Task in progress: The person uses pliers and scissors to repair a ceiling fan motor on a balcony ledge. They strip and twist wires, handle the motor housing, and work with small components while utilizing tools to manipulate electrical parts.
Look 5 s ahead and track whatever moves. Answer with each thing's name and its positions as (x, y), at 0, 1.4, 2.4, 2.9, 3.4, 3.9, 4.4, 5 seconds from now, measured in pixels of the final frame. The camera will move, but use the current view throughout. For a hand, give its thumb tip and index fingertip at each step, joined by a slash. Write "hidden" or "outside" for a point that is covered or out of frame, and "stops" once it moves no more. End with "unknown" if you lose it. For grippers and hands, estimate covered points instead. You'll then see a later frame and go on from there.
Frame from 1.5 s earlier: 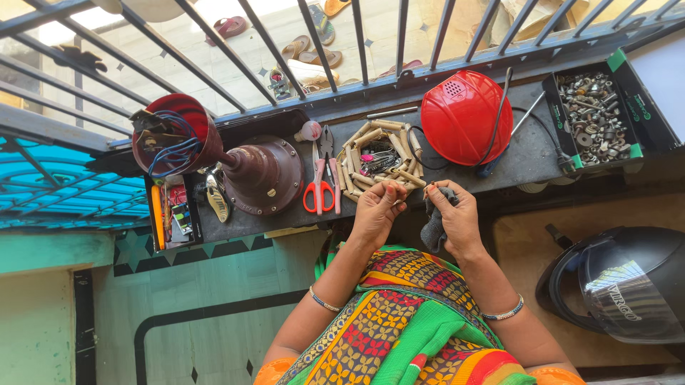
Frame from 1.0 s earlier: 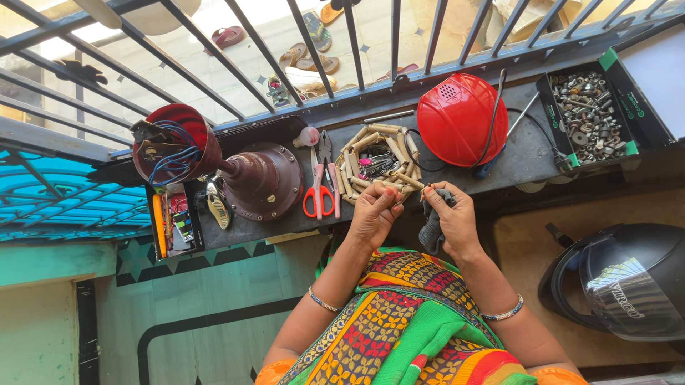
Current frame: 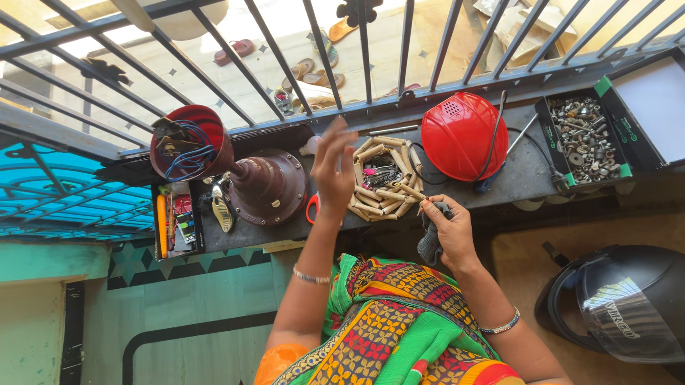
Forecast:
dark grey cloth: (431, 235) (417, 241) (420, 243) (429, 238) (427, 239) (427, 237) (431, 236) (427, 220)
small thin metal piece: (422, 206) (400, 212) (408, 212) (419, 210) (419, 210) (419, 210) (423, 208) (404, 208)
left hand: (350, 147)/(351, 136) (402, 214)/(400, 209) (407, 215)/(404, 215) (380, 207)/(385, 214) (389, 202)/(387, 193) (378, 196)/(382, 195) (368, 187)/(365, 186) (415, 206)/(414, 200)
right hand: (425, 204)/(423, 205) (409, 213)/(411, 211) (416, 209)/(413, 212) (429, 202)/(425, 209) (426, 204)/(421, 210) (425, 203)/(421, 209) (431, 201)/(426, 206) (410, 213)/(416, 209)

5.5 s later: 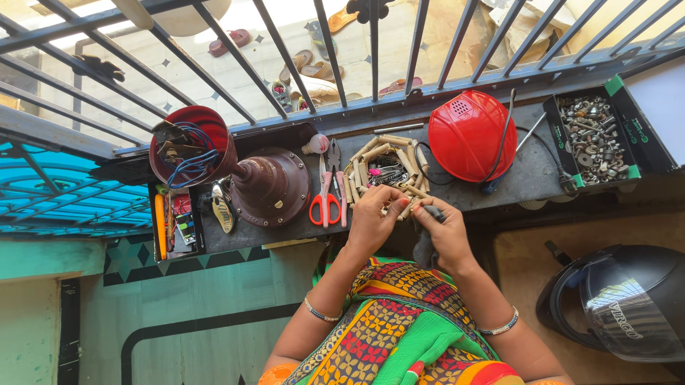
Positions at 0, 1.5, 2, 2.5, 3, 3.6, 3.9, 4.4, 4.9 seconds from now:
dark grey cloth: (426, 236) (285, 251) (249, 283) (246, 296) (279, 278) (378, 269) (401, 271) (410, 275) (407, 277)
small thin metal piece: (406, 211) (219, 242) (150, 228) hidden hidden hidden hidden hidden hidden
left hand: (408, 201)/(401, 201) (217, 246)/(223, 243) (152, 236)/(153, 233) (150, 213)/(149, 208) (180, 237)/(178, 237) (312, 234)/(308, 236) (350, 205)/(343, 204) (343, 189)/(337, 194) (341, 193)/(337, 194)
right hand: (415, 209)/(412, 209) (268, 238)/(273, 233) (233, 260)/(240, 257) (237, 270)/(244, 267) (281, 249)/(286, 248) (395, 244)/(376, 243) (413, 245)/(397, 248) (421, 249)/(406, 253) (417, 250)/(402, 255)

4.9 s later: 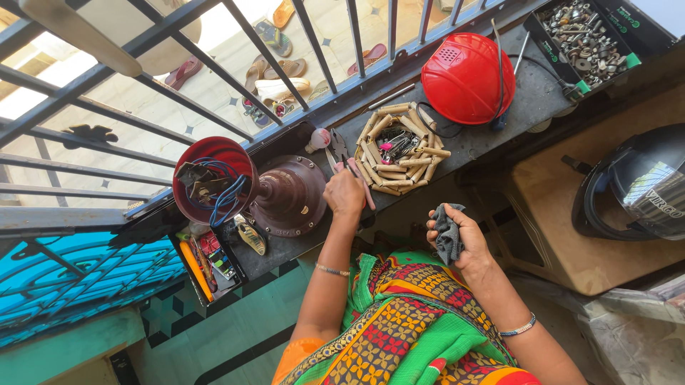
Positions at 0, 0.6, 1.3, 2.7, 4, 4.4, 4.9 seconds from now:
dark grey cloth: (447, 233) (418, 229) (438, 220) (421, 237) (421, 231) (452, 238) (482, 236)
small dark-handled cutter: hidden (401, 204) (418, 216) (408, 228) hidden hidden hidden
left hand: (353, 178)/(350, 181) (398, 210)/(402, 208) (417, 223)/(427, 210) (409, 237)/(407, 229) (278, 237)/(271, 231) (380, 196)/(380, 182) (378, 131)/(379, 128)
right hand: (448, 204)/(435, 215) (415, 197)/(402, 187) (425, 209)/(433, 210) (409, 217)/(409, 217) (411, 202)/(410, 206) (448, 205)/(446, 207) (482, 205)/(479, 208)

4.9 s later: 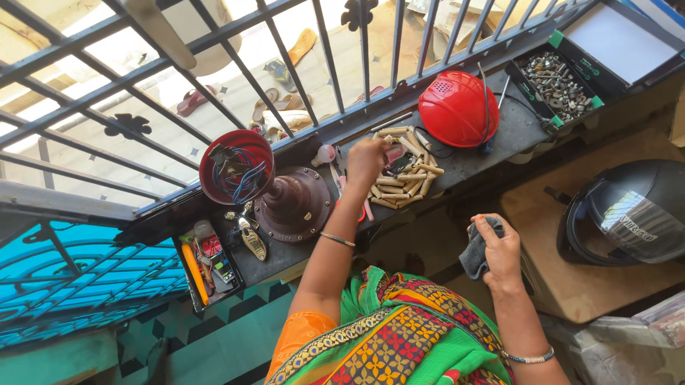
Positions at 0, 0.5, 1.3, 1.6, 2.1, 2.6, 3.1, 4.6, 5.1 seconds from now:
dark grey cloth: (477, 247) (460, 185) (454, 176) (502, 181) (500, 197) (549, 195) (590, 196) (575, 233) (577, 247)
pink and silver stapler: (392, 154) (389, 148) (454, 175) (478, 180) (507, 162) (590, 187) (664, 198) (562, 147) (559, 92)
left hand: (383, 150)/(384, 147) (376, 160)/(382, 158) (445, 199)/(432, 191) (456, 202)/(447, 192) (475, 190)/(468, 184) (520, 223)/(519, 207) (544, 194)/(568, 230) (520, 168)/(520, 158) (516, 130)/(518, 116)
right hand: (477, 217)/(474, 220) (477, 158)/(454, 164) (503, 157)/(457, 164) (566, 161)/(517, 162) (538, 173)/(518, 184) (561, 164)/(549, 178) (612, 188)/(583, 199) (608, 206)/(593, 210) (609, 224)/(595, 226)

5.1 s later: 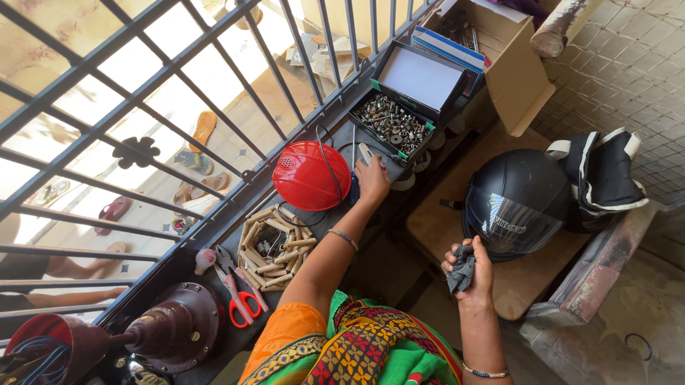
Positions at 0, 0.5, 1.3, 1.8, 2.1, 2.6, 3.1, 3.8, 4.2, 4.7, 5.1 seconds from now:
dark grey cloth: (461, 268) (452, 267) (453, 241) (416, 206) (433, 195) (500, 212) (492, 226) (424, 231) (385, 244) (386, 242) (395, 242)
blue-handled screwdriver: (353, 166) (357, 169) (396, 171) (434, 191) (436, 206) (443, 252) (356, 171) (359, 166) stops
left hand: (382, 170)/(378, 158) (378, 187)/(372, 181) (386, 206)/(380, 191) (410, 236)/(406, 226) (417, 240)/(414, 232) (414, 274)/(412, 255) (377, 205)/(370, 187) (376, 210)/(379, 196) (284, 227)/(287, 219) (272, 243)/(269, 239) (270, 236)/(265, 236)
right hand: (478, 238)/(467, 244) (469, 235)/(458, 241) (481, 217)/(454, 218) (416, 200)/(412, 198) (447, 180)/(432, 187) (513, 201)/(500, 203) (504, 219)/(491, 220) (432, 220)/(423, 223) (387, 232)/(379, 237) (388, 230)/(381, 234) (399, 230)/(391, 235)

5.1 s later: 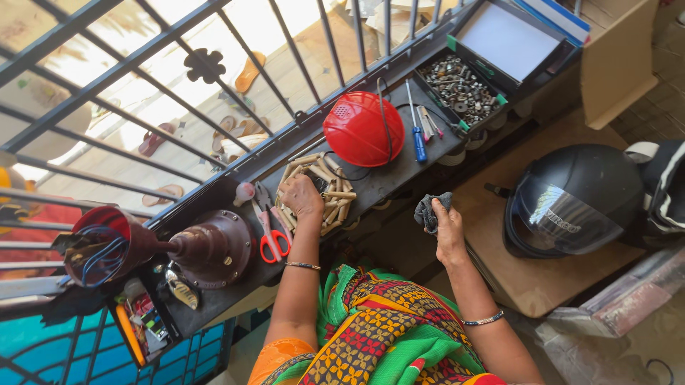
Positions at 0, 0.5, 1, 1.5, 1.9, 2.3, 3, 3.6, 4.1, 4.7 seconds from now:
dark grey cloth: (430, 211) (433, 208) (444, 212) (450, 217) (451, 215) (448, 214) (436, 216) (410, 197) (412, 205) (427, 201)
small motor with red wire: hidden hidden hidden hidden hidden hidden (332, 154) (387, 176) (396, 188) (390, 190)
left hand: (305, 184)/(300, 183) (303, 185)/(303, 186) (292, 187)/(294, 187) (297, 192)/(295, 191) (296, 195)/(294, 193) (291, 189)/(287, 190) (321, 146)/(330, 147) (381, 176)/(382, 171) (380, 184)/(387, 179) (381, 183)/(387, 184)
right hand: (436, 200)/(427, 203) (439, 197)/(429, 201) (450, 202)/(439, 205) (456, 208)/(444, 211) (458, 206)/(446, 210) (455, 205)/(444, 209) (441, 205)/(432, 210) (403, 194)/(406, 178) (406, 194)/(404, 185) (434, 184)/(433, 178)

